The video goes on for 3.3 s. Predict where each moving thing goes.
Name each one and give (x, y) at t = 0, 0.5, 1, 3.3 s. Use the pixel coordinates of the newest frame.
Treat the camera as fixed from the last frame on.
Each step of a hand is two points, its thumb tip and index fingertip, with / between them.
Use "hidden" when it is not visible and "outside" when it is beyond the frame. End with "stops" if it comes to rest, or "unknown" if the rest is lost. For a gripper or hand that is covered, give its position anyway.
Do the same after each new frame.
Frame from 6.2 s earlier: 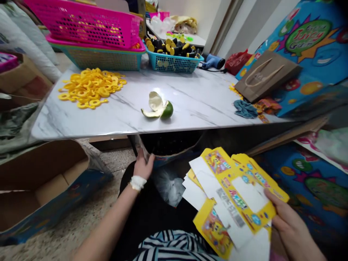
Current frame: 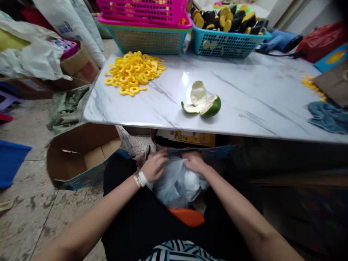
filled grey plastic bag: (178, 183) (178, 186) (162, 186) hidden
left hand: (166, 166)/(171, 160) (171, 174)/(167, 170) (153, 183)/(148, 184) unknown
right hand: (185, 161)/(184, 164) (183, 170)/(180, 171) (163, 169)/(159, 170) unknown

